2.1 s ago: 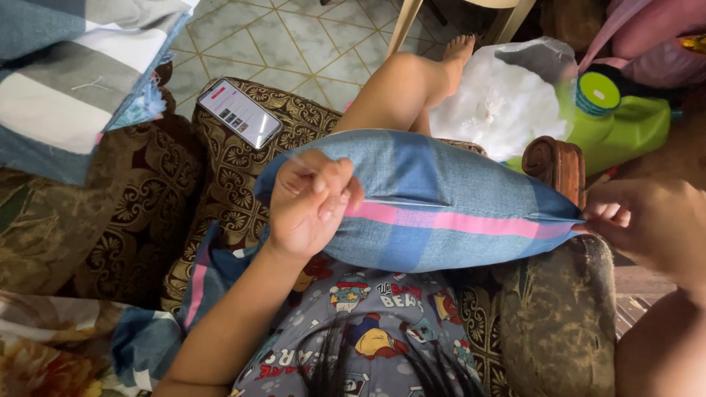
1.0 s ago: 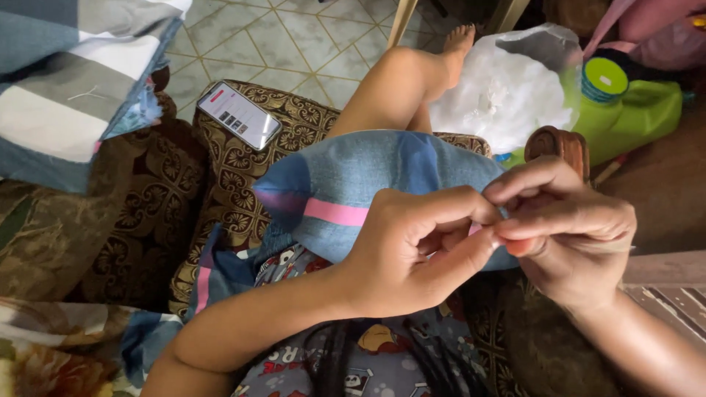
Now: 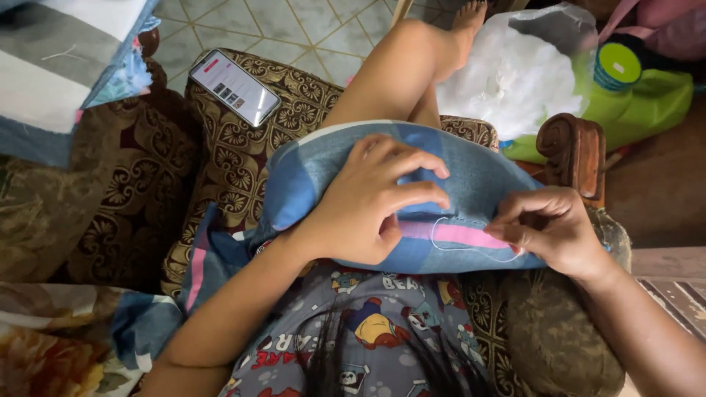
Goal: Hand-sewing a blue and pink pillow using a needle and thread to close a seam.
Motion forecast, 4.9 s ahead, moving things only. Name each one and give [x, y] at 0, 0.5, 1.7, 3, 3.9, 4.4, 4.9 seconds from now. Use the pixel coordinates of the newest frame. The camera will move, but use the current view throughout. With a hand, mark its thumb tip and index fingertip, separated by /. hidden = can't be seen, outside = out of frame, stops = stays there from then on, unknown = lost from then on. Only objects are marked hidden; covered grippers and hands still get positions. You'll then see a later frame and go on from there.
blue pillow with pink stripe: [421, 201] [423, 200] [418, 199] [421, 199] [424, 192] [410, 193] [413, 185]
sewing needle with white thread: [483, 229] [481, 228] [473, 228] [455, 216] [440, 185] [456, 198] [470, 209]
left hand: [384, 218]/[441, 209] [397, 186]/[407, 214] [412, 195]/[423, 208] [395, 189]/[396, 219] [401, 187]/[401, 178] [352, 342]/[365, 338] [488, 266]/[515, 266]
right hand: [490, 234]/[493, 233] [490, 233]/[494, 232] [480, 236]/[484, 235] [479, 223]/[463, 221] [497, 200]/[483, 183] [506, 215]/[509, 194] [551, 283]/[525, 258]

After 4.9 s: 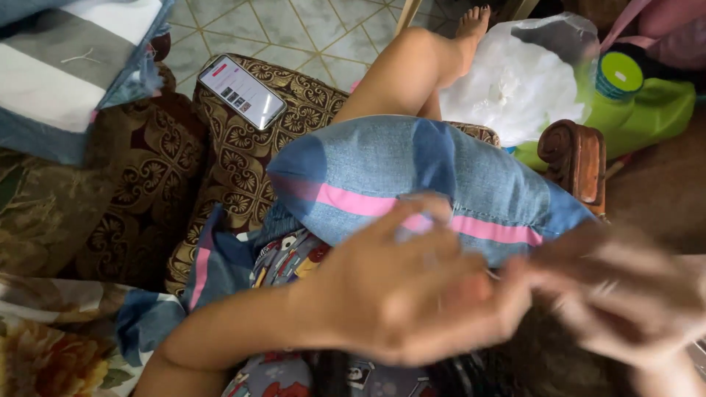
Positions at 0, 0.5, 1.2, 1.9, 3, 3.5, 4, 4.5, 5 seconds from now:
blue pillow with pink stripe: [419, 185] [432, 195] [426, 203] stops
sewing needle with white thread: [474, 211] [486, 221] [458, 235] [457, 233] [448, 224] [447, 223] [447, 225] [444, 227] [439, 222]
left hand: [493, 265]/[519, 265] [424, 163]/[414, 185] [420, 224]/[407, 232] [419, 222]/[409, 231] [427, 218]/[422, 221] [425, 215]/[422, 221] [421, 214]/[421, 220] [432, 220]/[428, 218] [428, 215]/[422, 223]
right hand: [554, 284]/[528, 260] [505, 236]/[503, 230] [470, 250]/[469, 248] [470, 244]/[465, 243] [467, 236]/[456, 229] [470, 226]/[454, 220] [471, 225]/[454, 224] [458, 227]/[454, 226] [458, 223]/[452, 224]

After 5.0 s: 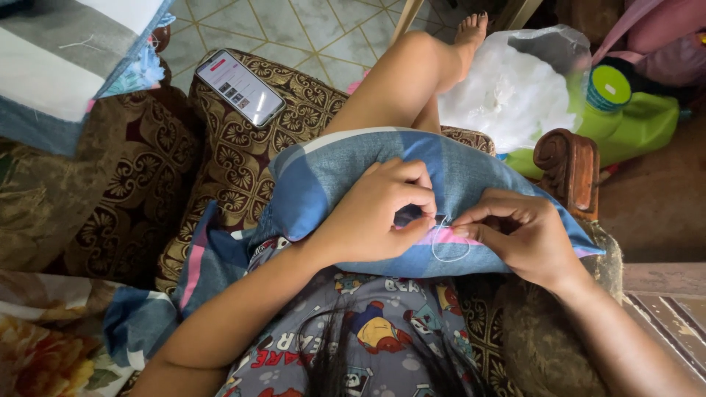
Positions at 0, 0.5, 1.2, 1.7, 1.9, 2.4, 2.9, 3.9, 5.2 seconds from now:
blue pillow with pink stripe: [432, 204] [439, 203] [430, 197] [436, 186] [436, 186] [431, 203] [429, 201] [424, 199] [423, 199]
sewing needle with white thread: [441, 225] [440, 221] [317, 212] [407, 211] [429, 211] [469, 211] [454, 224] [450, 222] [444, 220]
left hand: [433, 218]/[426, 226] [427, 213]/[413, 225] [302, 199]/[303, 219] [452, 270]/[440, 289] [496, 251]/[500, 241] [439, 156]/[441, 143] [405, 196]/[426, 197] [405, 193]/[409, 209] [402, 198]/[401, 214]
right hand: [460, 227]/[454, 228] [457, 220]/[460, 225] [475, 216]/[469, 218] [509, 256]/[496, 238] [495, 259]/[492, 245] [470, 222]/[466, 217] [463, 234]/[460, 231] [459, 230]/[456, 230] [470, 230]/[452, 222]

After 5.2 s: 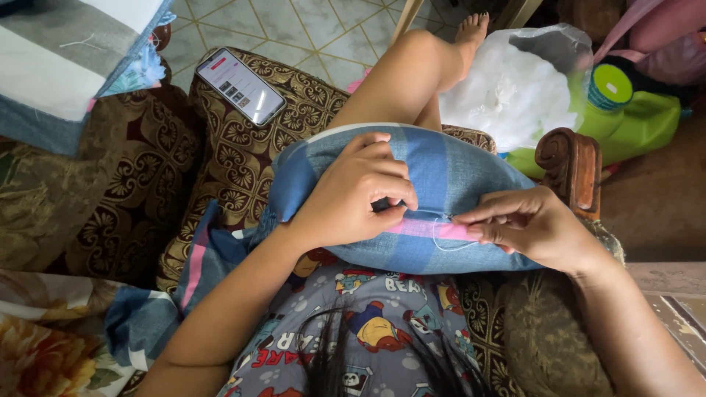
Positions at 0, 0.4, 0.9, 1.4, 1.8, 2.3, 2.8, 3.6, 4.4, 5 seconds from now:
blue pillow with pink stripe: [426, 200] [424, 199] [425, 200] [424, 200] [429, 203] [426, 202] [427, 199] [378, 153] [434, 205] [432, 204]
sewing needle with white thread: [447, 221] [451, 215] [443, 214] [436, 216] [434, 225] [427, 210] [352, 233] hidden [469, 233] [466, 232]
left hand: [405, 198]/[404, 215] [401, 196]/[404, 214] [396, 198]/[399, 216] [397, 198]/[397, 214] [400, 208]/[414, 216] [416, 198]/[400, 219] [336, 226]/[333, 252] [531, 230]/[500, 226] [422, 219]/[406, 236] [417, 223]/[405, 235]
right hand: [473, 230]/[454, 222] [469, 223]/[462, 218] [467, 215]/[462, 217] [463, 216]/[457, 221] [460, 224]/[450, 220] [469, 206]/[461, 202] [491, 191]/[480, 198] [514, 233]/[513, 225] [475, 235]/[483, 242] [474, 233]/[480, 235]

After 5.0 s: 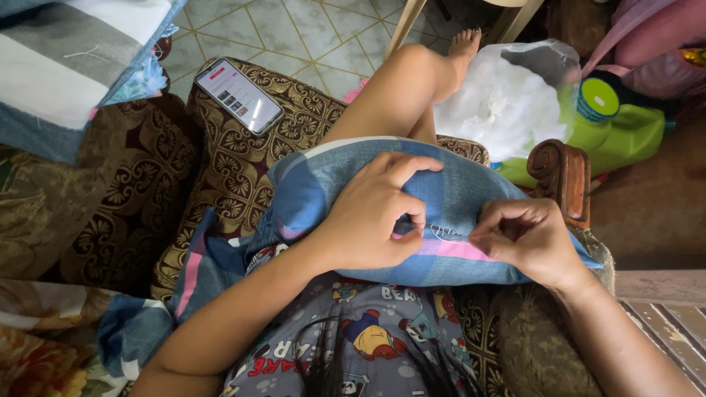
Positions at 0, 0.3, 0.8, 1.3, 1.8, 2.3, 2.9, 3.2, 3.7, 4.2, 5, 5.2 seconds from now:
blue pillow with pink stripe: [428, 212] [428, 212] [429, 212] [430, 212] [430, 211] [430, 212] [429, 212] [429, 212] [423, 207] [423, 196] [429, 204] [423, 200]
sewing needle with white thread: [461, 239] [459, 239] [454, 240] [444, 237] [444, 237] [445, 239] [435, 238] [431, 233] [324, 235] hidden hidden hidden
left hand: [413, 230]/[401, 242] [412, 232]/[401, 242] [412, 231]/[403, 242] [412, 227]/[405, 240] [418, 223]/[409, 240] [416, 223]/[412, 238] [416, 229]/[407, 242] [418, 223]/[407, 234] [310, 233]/[303, 248] [421, 245]/[456, 228] [412, 251]/[407, 258] [384, 206]/[388, 228]
right hand: [468, 240]/[474, 242] [465, 242]/[471, 245] [461, 242]/[464, 245] [459, 241]/[453, 240] [459, 237]/[454, 239] [458, 239]/[455, 242] [450, 239]/[447, 237] [445, 235]/[442, 233] [467, 217]/[455, 223] [527, 287]/[538, 230] [598, 226]/[586, 237] [591, 224]/[585, 238]

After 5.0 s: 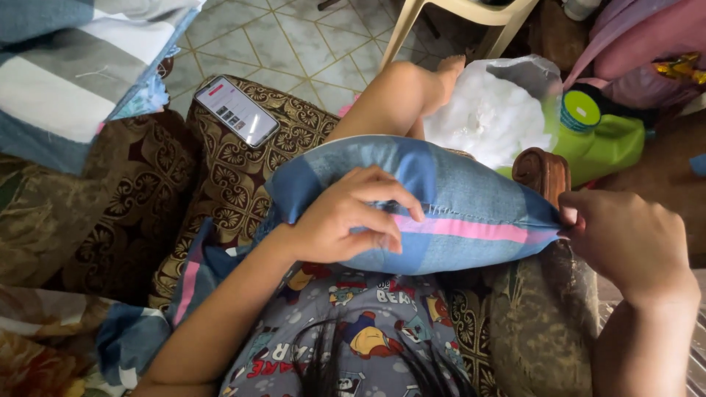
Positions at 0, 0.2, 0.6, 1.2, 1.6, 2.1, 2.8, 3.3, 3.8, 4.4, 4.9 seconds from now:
sewing needle with white thread: hidden hidden [320, 138] [301, 130] [303, 132] [350, 169] [420, 225] [465, 250] [457, 212] [426, 233] [422, 231]
left hand: [401, 247]/[397, 255] [374, 204]/[379, 226] [354, 167]/[356, 197] [336, 156]/[337, 190] [332, 159]/[329, 187] [338, 171]/[329, 203] [415, 233]/[397, 255] [461, 256]/[449, 263] [445, 175]/[454, 163] [387, 226]/[402, 219] [389, 221]/[381, 222]
right hand: [577, 224]/[568, 235] [571, 223]/[566, 236] [572, 219]/[567, 231] [565, 222]/[565, 227] [560, 220]/[564, 225] [564, 222]/[574, 234] [454, 264]/[449, 229] [470, 258]/[466, 244] [460, 221]/[451, 209] [442, 243]/[439, 244] [436, 241]/[437, 245]

